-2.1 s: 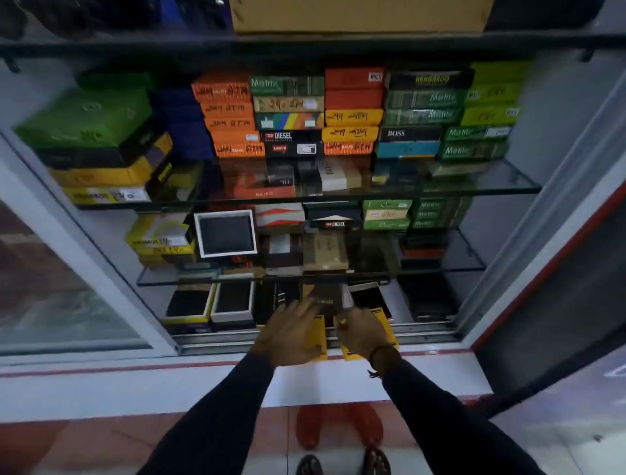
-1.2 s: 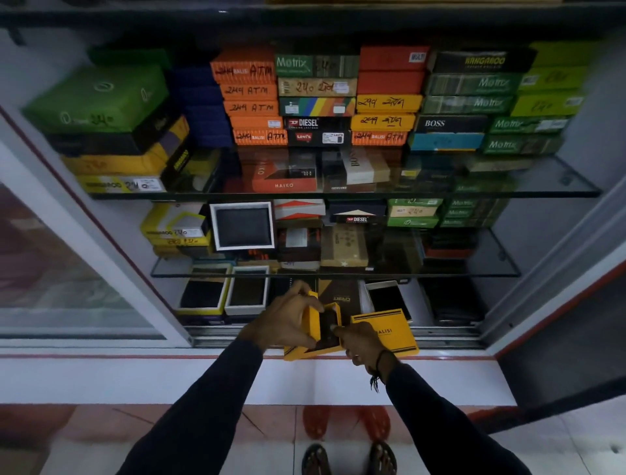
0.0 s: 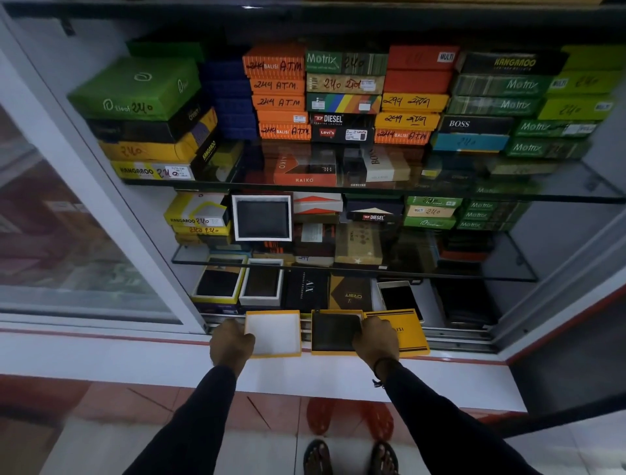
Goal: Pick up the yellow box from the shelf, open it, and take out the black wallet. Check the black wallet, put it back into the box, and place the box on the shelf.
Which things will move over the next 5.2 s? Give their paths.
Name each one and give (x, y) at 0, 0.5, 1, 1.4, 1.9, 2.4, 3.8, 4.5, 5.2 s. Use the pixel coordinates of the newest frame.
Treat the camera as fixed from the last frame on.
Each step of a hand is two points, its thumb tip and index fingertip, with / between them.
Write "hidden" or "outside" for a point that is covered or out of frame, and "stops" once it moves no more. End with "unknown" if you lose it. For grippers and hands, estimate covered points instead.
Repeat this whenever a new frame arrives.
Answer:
yellow box lid: (273, 333) (271, 338) (300, 334) hidden hidden hidden hidden hidden hidden
black wallet: (335, 332) (326, 339) (333, 333) (330, 330) (327, 330) (329, 337) (339, 330) (319, 324) (324, 308)
left hand: (251, 336)/(246, 336) (245, 341)/(243, 345) (293, 340)/(289, 337) (307, 333)/(305, 334) (312, 338)/(308, 325) (309, 341)/(307, 333) (316, 348)/(323, 301) (303, 339)/(300, 312) (313, 324)/(309, 306)
right hand: (356, 332)/(360, 332) (351, 331)/(355, 334) (357, 325)/(364, 322) (354, 320)/(358, 321) (335, 326)/(345, 316) (325, 338)/(330, 323) (344, 311)/(338, 306) (362, 318)/(360, 317) (331, 326)/(332, 326)

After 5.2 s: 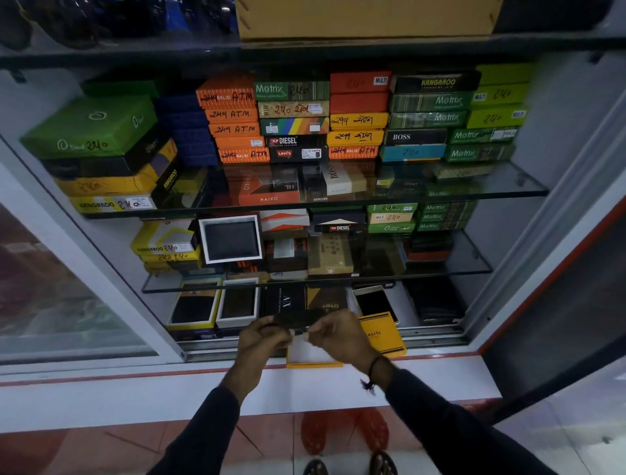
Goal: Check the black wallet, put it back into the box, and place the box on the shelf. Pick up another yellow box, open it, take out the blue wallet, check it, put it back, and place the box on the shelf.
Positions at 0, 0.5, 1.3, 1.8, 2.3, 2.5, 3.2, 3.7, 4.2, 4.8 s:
yellow wallet box: (313, 351) (313, 351) (313, 351) (313, 351) (313, 351) (313, 340) (303, 314) (318, 234) stops
black wallet: (298, 320) (296, 330) (308, 330) (305, 323) (316, 342) (315, 342) (307, 314) (320, 236) (317, 231) (317, 231)
left hand: (290, 337)/(284, 320) (272, 344)/(277, 329) (285, 357)/(283, 310) (283, 342)/(282, 322) (300, 340)/(300, 343) (299, 345)/(296, 345) (288, 316)/(278, 311) (299, 238)/(294, 233) (298, 237)/(289, 235) (392, 357)/(384, 323)
right hand: (306, 337)/(308, 337) (341, 321)/(340, 322) (334, 310)/(327, 321) (333, 332)/(328, 320) (335, 338)/(337, 341) (331, 341)/(338, 338) (323, 312)/(335, 310) (334, 237)/(344, 228) (337, 234)/(345, 226) (419, 348)/(413, 354)

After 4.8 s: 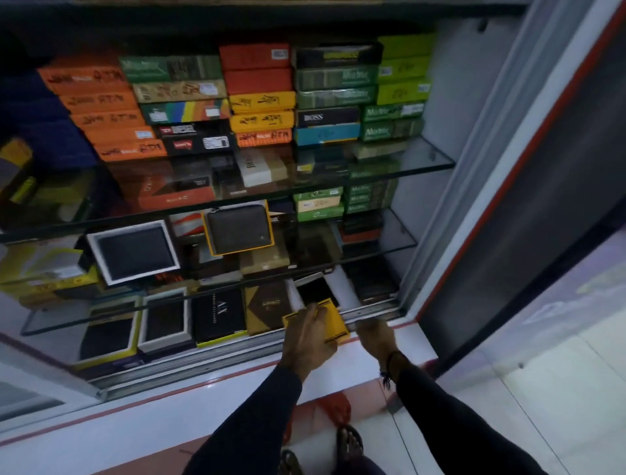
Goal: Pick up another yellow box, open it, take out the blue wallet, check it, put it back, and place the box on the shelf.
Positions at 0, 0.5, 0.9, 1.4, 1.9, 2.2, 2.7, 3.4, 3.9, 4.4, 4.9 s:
yellow wallet box: (317, 327) (318, 327) (314, 335) (279, 339) (251, 351) (247, 350) (240, 353) (230, 362) stops
yellow box lid: (316, 323) (316, 324) (305, 320) (238, 343) hidden hidden hidden hidden hidden hidden hidden
blue wallet: hidden hidden (323, 334) (281, 335) (261, 346) (260, 346) (262, 350) (254, 332) (245, 338) (256, 345) (220, 327)
left hand: (336, 345)/(325, 313) (344, 358)/(340, 302) (316, 347)/(313, 289) (227, 341)/(230, 323) (245, 378)/(240, 348) (251, 389)/(238, 339) (254, 385)/(241, 338) (235, 372)/(231, 326) (219, 369)/(217, 319) (215, 362)/(232, 326) (187, 342)/(191, 343)
right hand: (361, 330)/(355, 338) (347, 340)/(345, 341) (329, 348)/(335, 349) (305, 341)/(313, 341) (279, 352)/(293, 351) (272, 344)/(274, 322) (269, 360)/(276, 328) (265, 327)/(274, 314) (261, 320)/(264, 321) (253, 322)/(247, 327) (263, 314)/(260, 319)

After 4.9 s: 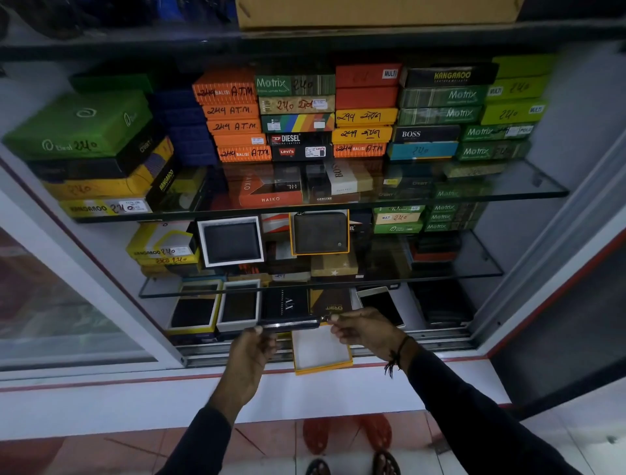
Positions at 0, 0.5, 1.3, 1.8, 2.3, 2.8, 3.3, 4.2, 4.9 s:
yellow wallet box: (322, 349) (322, 349) (322, 349) (322, 349) (322, 349) (317, 344) (320, 342) (409, 267) (418, 223)
blue wallet: (293, 322) (299, 323) (338, 327) (319, 324) (321, 340) (321, 346) (319, 344) (388, 263) (399, 231)
left hand: (263, 330)/(267, 331) (281, 338)/(290, 331) (313, 347)/(320, 326) (300, 339)/(295, 310) (302, 346)/(298, 333) (304, 339)/(295, 337) (309, 364)/(304, 338) (366, 268)/(356, 261) (376, 234)/(369, 222)
right hand: (334, 317)/(330, 322) (295, 335)/(296, 343) (340, 322)/(338, 323) (336, 326)/(335, 321) (345, 346)/(343, 332) (329, 335)/(340, 333) (333, 361)/(344, 334) (408, 266)/(419, 262) (420, 229)/(430, 236)

